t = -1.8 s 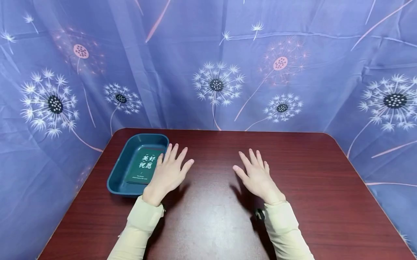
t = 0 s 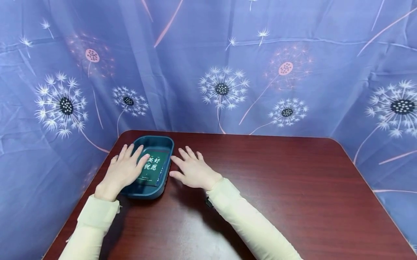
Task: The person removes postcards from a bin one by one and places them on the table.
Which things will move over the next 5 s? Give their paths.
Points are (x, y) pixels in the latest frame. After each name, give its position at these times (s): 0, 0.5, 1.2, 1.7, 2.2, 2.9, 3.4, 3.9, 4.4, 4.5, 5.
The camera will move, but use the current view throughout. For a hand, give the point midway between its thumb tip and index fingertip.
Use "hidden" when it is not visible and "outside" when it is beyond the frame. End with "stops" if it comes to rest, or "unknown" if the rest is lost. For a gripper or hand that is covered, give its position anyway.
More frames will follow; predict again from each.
green postcard with four large white characters (美好祝愿): (152, 168) (152, 168) (146, 169) (146, 168) (145, 168) (145, 166) (150, 161) (150, 151) (171, 144) (179, 146) (197, 153)
left hand: (147, 151) (134, 149) (130, 159) stops
right hand: (172, 165) (157, 170) (156, 169) (149, 166) (151, 166) (153, 162) (156, 152) (158, 146) (182, 141) (190, 142) (208, 153)

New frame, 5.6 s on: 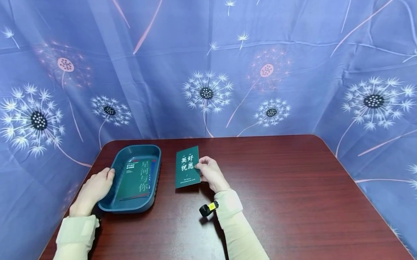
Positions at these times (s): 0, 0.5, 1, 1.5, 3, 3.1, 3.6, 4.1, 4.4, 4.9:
green postcard with four large white characters (美好祝愿): (188, 167) (186, 171) (184, 172) stops
right hand: (198, 166) (196, 170) (193, 170) (196, 169) (170, 171) (166, 172) (145, 172) (140, 176) (140, 178) (134, 176)

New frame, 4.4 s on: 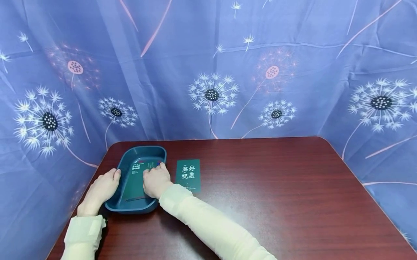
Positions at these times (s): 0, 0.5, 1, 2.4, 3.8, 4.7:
green postcard with outlined characters (星河与你): (137, 181) (136, 181) (136, 179) (140, 170) (197, 166) (197, 174)
right hand: (146, 178) (139, 177) (141, 173) (148, 162) (206, 164) (207, 171)

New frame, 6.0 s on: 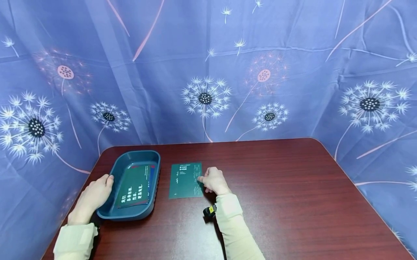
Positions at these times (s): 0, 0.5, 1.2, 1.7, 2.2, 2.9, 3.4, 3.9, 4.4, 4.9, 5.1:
green postcard with white text at one end (我们…): (134, 186) (134, 186) (134, 186) (134, 186) (132, 187) (131, 186) (130, 186) (128, 184) (127, 182) (125, 178) (126, 174)
right hand: (203, 180) (199, 175) (176, 173) (142, 177) (134, 190) (130, 186) (131, 185) (137, 177) (138, 177) (137, 180) (136, 176)

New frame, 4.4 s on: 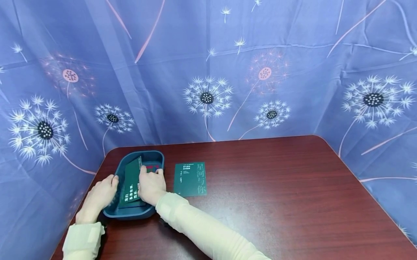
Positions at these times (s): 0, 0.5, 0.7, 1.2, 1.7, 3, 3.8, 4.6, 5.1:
green postcard with white text at one end (我们…): (132, 181) (130, 177) (131, 174) (159, 167) (186, 169) (201, 176) (198, 179) stops
right hand: (143, 176) (141, 179) (141, 176) (169, 168) (197, 167) (211, 175) (213, 172) (191, 168) (167, 176)

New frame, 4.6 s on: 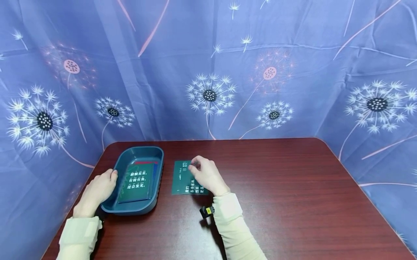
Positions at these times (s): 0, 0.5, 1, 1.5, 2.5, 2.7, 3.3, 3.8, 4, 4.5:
green postcard with three centered text lines (做颗星星): (136, 183) (136, 183) (136, 183) (131, 185) (132, 182) (133, 180) (134, 177) (135, 173) (137, 175) (168, 159)
right hand: (191, 166) (167, 174) (148, 178) (141, 177) (138, 176) (139, 172) (144, 172) (143, 168) (146, 165) (177, 155)

